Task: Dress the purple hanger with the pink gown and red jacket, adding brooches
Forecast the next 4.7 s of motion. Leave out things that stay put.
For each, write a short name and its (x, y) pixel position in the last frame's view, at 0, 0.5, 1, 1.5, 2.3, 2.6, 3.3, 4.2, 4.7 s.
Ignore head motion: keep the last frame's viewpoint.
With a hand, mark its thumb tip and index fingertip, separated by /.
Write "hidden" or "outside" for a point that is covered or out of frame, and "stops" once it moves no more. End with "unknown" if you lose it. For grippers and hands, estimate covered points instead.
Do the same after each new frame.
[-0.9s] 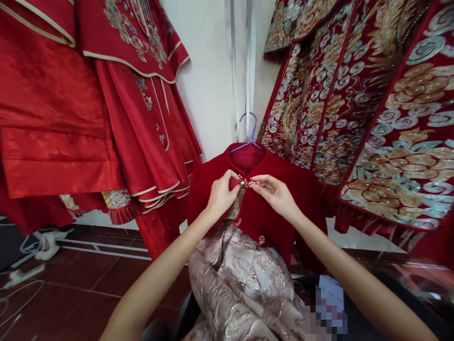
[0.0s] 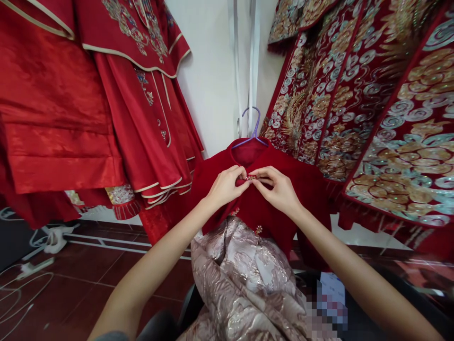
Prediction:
red jacket with floral clasps: (259, 207) (257, 204) (263, 178) (258, 191) (258, 194) (257, 192) (257, 193) stops
left hand: (250, 183)/(247, 182) (250, 183)/(247, 184) (241, 187)/(245, 183) (236, 201)/(248, 200) (219, 205)/(214, 198) (219, 203)/(217, 196) (220, 203)/(218, 198) (209, 226)/(206, 220) (217, 229)/(217, 223)
right hand: (254, 181)/(251, 177) (251, 183)/(253, 173) (255, 198)/(260, 186) (255, 217)/(259, 210) (234, 220)/(235, 211) (222, 205)/(222, 197) (223, 198)/(222, 197) (245, 227)/(242, 226) (243, 229)/(243, 217)

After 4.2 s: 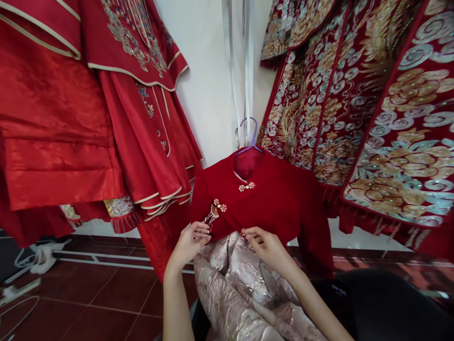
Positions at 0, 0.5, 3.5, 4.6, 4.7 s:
left hand: (212, 235)/(209, 229) (220, 237)/(220, 231) (193, 218)/(193, 215) (224, 233)/(223, 230) (224, 233)/(223, 232)
right hand: (248, 234)/(245, 233) (246, 236)/(245, 224) unknown

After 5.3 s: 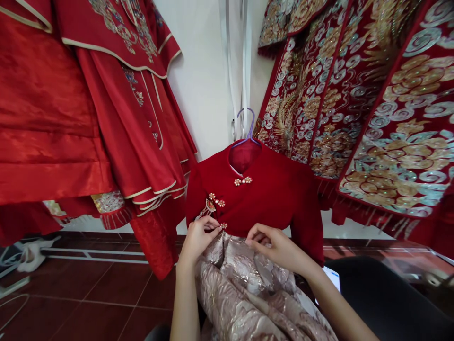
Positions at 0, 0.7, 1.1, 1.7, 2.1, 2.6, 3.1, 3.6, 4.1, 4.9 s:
red jacket with floral clasps: (254, 195) (254, 196) (253, 198) (255, 197) (258, 198) (259, 197) (257, 200) (276, 203) (314, 203) (314, 229)
left hand: (221, 227)/(220, 227) (214, 204)/(215, 204) (216, 201)/(218, 200) (218, 198)/(221, 199) (246, 185)/(245, 179) (249, 181)/(248, 180) (247, 183)/(248, 183) (219, 173)/(214, 179) (197, 165)/(205, 156) (189, 211)/(193, 209)
right hand: (248, 242)/(249, 243) (274, 225)/(275, 227) (271, 229)/(272, 230) (277, 230)/(276, 230) (286, 229)/(283, 229) (291, 225)/(287, 223) (250, 161)/(271, 138) (279, 175)/(282, 147) (314, 161)/(310, 154) (307, 197)/(298, 191)

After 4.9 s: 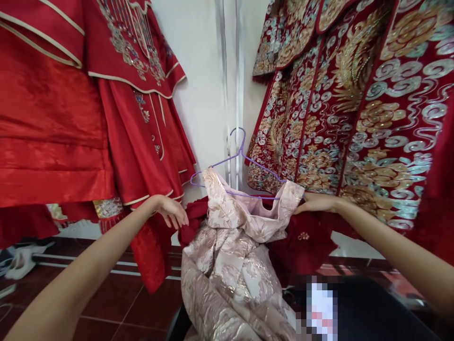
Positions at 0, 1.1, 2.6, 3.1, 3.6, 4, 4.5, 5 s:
red jacket with floral clasps: (298, 242) (191, 229) stops
pink brocade gown: (234, 265) (235, 263) (242, 271) (241, 267) (242, 269) (235, 267) (233, 263) (234, 262)
left hand: (183, 220)/(187, 218) (193, 201)/(185, 204) unknown
right hand: (293, 211)/(286, 205) (300, 181)/(294, 178) (319, 211)/(319, 210) (311, 186)/(310, 188) (271, 167)/(269, 167) (276, 168)/(274, 168) stops

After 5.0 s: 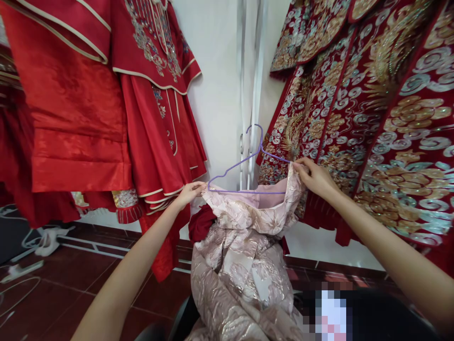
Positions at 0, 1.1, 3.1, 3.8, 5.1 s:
red jacket with floral clasps: (201, 224) (201, 224) (304, 221) (292, 211) (264, 222)
pink brocade gown: (245, 260) (244, 255) (232, 279) stops
left hand: (207, 187)/(208, 186) (216, 176)/(216, 176) (213, 173)/(213, 174) (213, 184)/(210, 182) (242, 198)/(246, 192)
right hand: (294, 166)/(293, 166) (292, 167)/(291, 167) (328, 176)/(318, 183) (307, 191)/(320, 197) (254, 199)/(254, 190)

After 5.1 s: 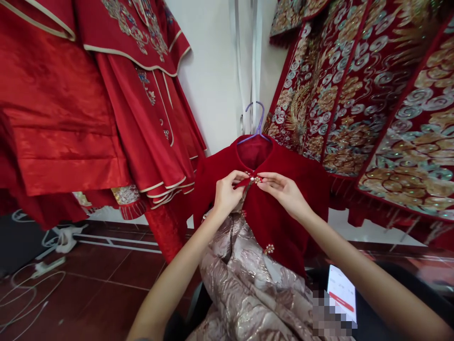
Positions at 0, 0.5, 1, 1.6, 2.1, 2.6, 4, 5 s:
red jacket with floral clasps: (273, 208) (270, 209) (273, 209) (263, 207) (266, 203) (268, 203) (261, 192) (258, 193)
left hand: (245, 184)/(249, 178) (238, 187)/(245, 180) (242, 188)/(251, 180) (256, 186)/(253, 181) (257, 181)/(253, 180) (255, 182)/(257, 181) (227, 199)/(236, 210) (223, 204)/(217, 197)
right hand: (258, 185)/(258, 175) (257, 185)/(264, 176) (260, 183)/(259, 180) (261, 181)/(257, 176) (259, 179)/(259, 175) (259, 180)/(259, 170) (250, 223)/(246, 213) (243, 216)/(241, 206)

